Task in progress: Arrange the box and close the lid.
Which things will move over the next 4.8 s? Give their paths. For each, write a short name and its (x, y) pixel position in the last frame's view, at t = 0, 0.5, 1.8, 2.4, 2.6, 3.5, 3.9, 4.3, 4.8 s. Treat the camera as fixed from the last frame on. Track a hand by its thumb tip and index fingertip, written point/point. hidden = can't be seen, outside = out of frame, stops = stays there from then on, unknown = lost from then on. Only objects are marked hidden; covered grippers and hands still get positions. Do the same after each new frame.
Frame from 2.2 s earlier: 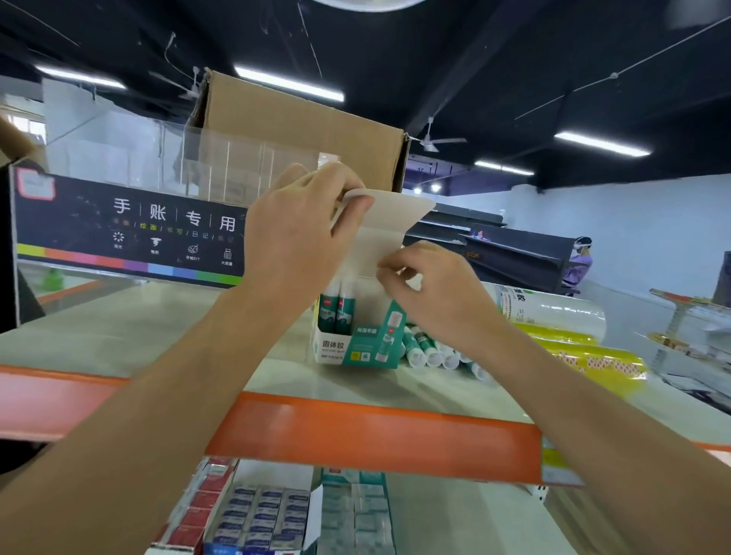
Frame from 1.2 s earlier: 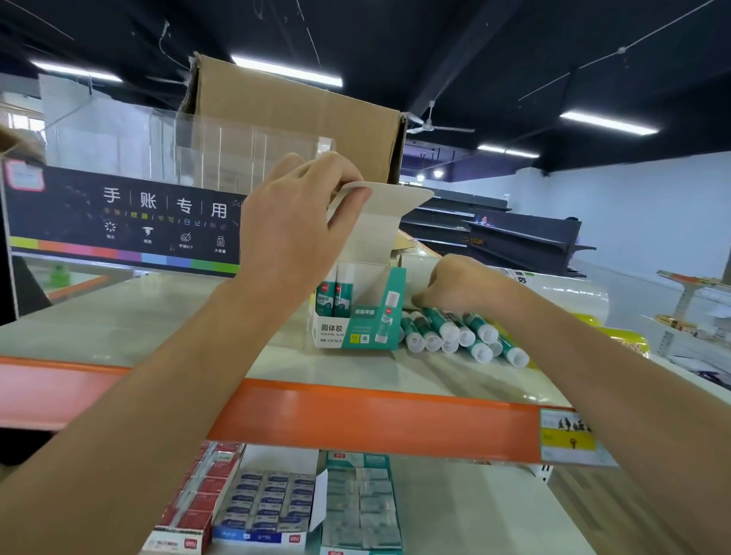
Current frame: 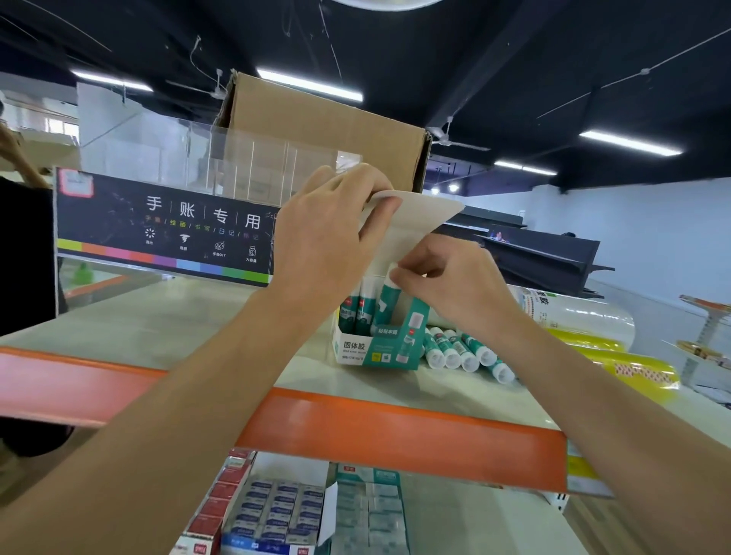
green glue stick with white cap: hidden hidden (479, 349) (480, 351) (482, 356) (492, 364) (439, 306) (401, 278) (402, 310)
left hand: (396, 188)/(381, 196) (396, 185)/(382, 191) (404, 203)/(390, 208) (405, 206)/(392, 208) (407, 205)/(391, 207) (408, 206)/(394, 209) (403, 196)/(391, 202) (398, 190)/(384, 193) (398, 187)/(384, 190)
right hand: (394, 269)/(402, 268) (396, 276)/(399, 282) (452, 328)/(459, 323) (451, 325)/(467, 326) (457, 327)/(472, 331) (456, 330)/(469, 332) (436, 255)/(438, 272) (414, 255)/(431, 245) (402, 276)/(402, 278)

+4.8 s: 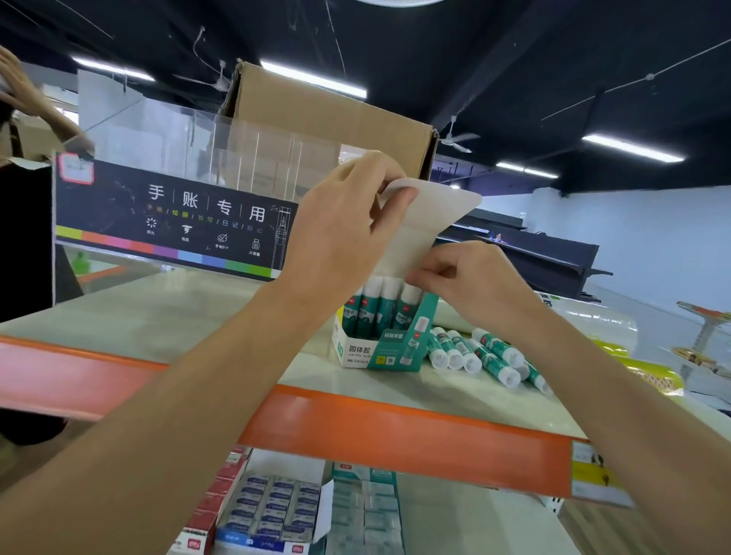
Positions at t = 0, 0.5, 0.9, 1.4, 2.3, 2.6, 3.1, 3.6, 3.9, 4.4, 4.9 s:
green glue stick with white cap: (498, 347) (498, 347) (498, 347) (506, 352) (367, 297) (358, 311) stops
green glue stick with white cap: hidden hidden hidden hidden hidden hidden hidden hidden hidden (435, 353) (429, 326)
left hand: (408, 182)/(393, 186) (410, 183)/(395, 189) (421, 203)/(406, 208) (418, 210)/(404, 212) (392, 189)/(391, 182) (391, 190)/(388, 182) (389, 190)/(387, 181) (397, 205)/(396, 202) stops
right hand: (407, 274)/(407, 276) (455, 284)/(403, 282) (475, 294)/(446, 289) (482, 336)/(485, 323) (369, 282)/(385, 259) (356, 291)/(371, 274) (362, 283)/(361, 282) (427, 279)/(409, 270) (437, 292)/(426, 291) (419, 338)/(408, 329) (419, 321)/(415, 294)

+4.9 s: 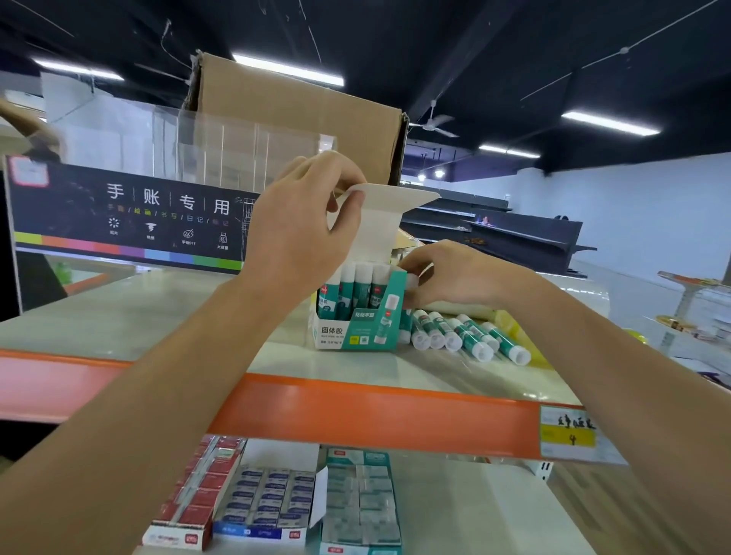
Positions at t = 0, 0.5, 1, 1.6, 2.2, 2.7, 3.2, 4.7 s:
green glue stick with white cap: (408, 309) (425, 257) (384, 240) (349, 294) stops
green glue stick with white cap: (417, 334) (417, 334) (417, 334) (417, 334) (417, 334) (417, 334) (412, 335) (371, 276)
left hand: (358, 189)/(358, 189) (359, 170)/(355, 170) (351, 165)/(343, 156) (353, 171)/(347, 167) (356, 175)/(350, 171) (358, 190)/(352, 189) (356, 195)/(353, 192) (356, 175)/(352, 175)
right hand: (394, 304)/(391, 278) (424, 239)/(421, 216) (384, 223)/(429, 188) (343, 274)/(363, 265) (359, 267)/(358, 269) (408, 272)/(412, 273) (394, 326)/(397, 307) (377, 249)/(387, 237)

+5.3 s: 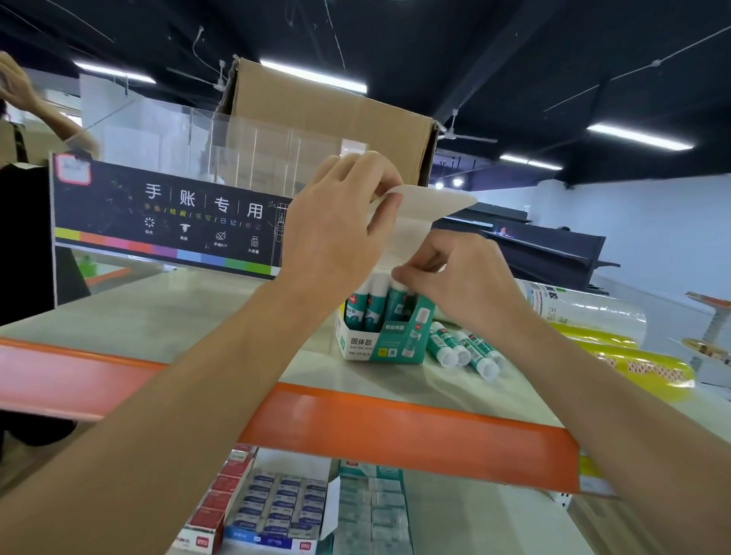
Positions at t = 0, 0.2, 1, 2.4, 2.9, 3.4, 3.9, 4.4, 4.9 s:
green glue stick with white cap: (441, 349) (441, 349) (444, 355) (457, 273) (436, 259) (416, 299) stops
left hand: (394, 189)/(390, 188) (393, 189)/(388, 188) (396, 199)/(393, 199) (394, 194)/(392, 193) (395, 189)/(390, 188) (394, 197)/(390, 196) (398, 203)/(395, 200) stops
right hand: (395, 270)/(409, 272) (397, 272)/(406, 279) (426, 336)/(415, 325) (452, 244)/(454, 235) (434, 242)/(452, 226) (437, 268)/(412, 269) (467, 273)/(418, 272) (441, 269)/(416, 272) (423, 265)/(425, 275)

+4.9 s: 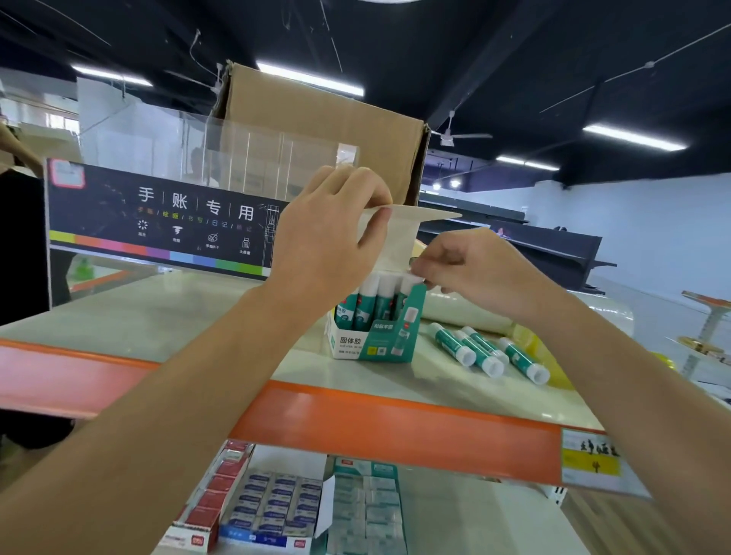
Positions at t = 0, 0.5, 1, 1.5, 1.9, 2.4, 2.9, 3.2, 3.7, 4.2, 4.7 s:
green glue stick with white cap: (452, 346) (452, 346) (452, 346) (452, 346) (452, 346) (457, 349) (461, 315) (410, 286) (354, 296) (347, 308) (349, 307)
right hand: (412, 265)/(414, 274) (404, 269)/(404, 279) (405, 272)/(413, 272) (452, 285)/(402, 281) (455, 273)/(419, 265) (425, 333)/(454, 339) (441, 279)/(445, 295) (428, 250)/(423, 255) (370, 263)/(372, 251) (352, 283)/(361, 282) (381, 278)/(357, 272)

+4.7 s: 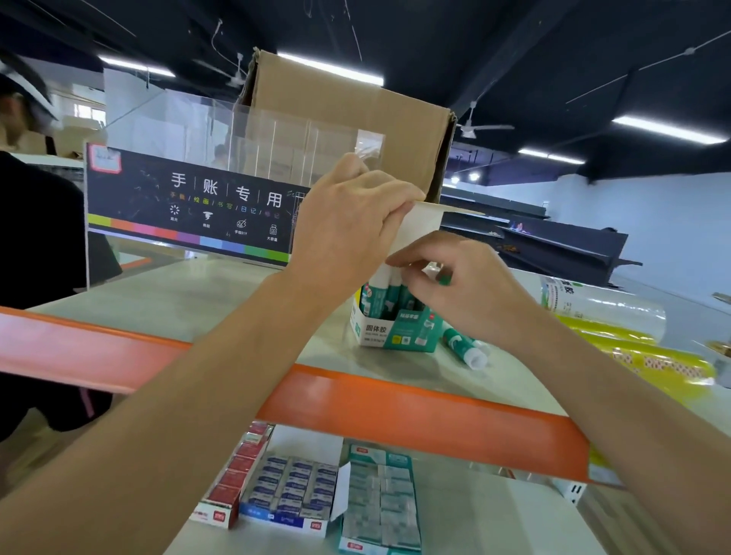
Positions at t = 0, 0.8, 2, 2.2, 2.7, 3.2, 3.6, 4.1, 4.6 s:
green glue stick with white cap: hidden (472, 340) (419, 271) (407, 272) (393, 292) stops
green glue stick with white cap: (463, 347) (463, 347) (463, 347) (463, 347) (463, 347) (463, 347) (463, 347) (452, 345) (473, 313)
left hand: (409, 194)/(414, 193) (410, 201)/(417, 200) (407, 196)/(411, 197) (407, 195)/(409, 195) (404, 190)/(409, 192) (405, 195)/(411, 199) (405, 205)/(412, 208) stops
right hand: (406, 268)/(382, 262) (445, 317)/(452, 327) (420, 259)/(434, 233) (408, 253)/(418, 227) (394, 261)/(391, 256) (409, 269)/(394, 262) (457, 270)/(442, 269) (438, 328)/(433, 321) (454, 302)/(444, 272)

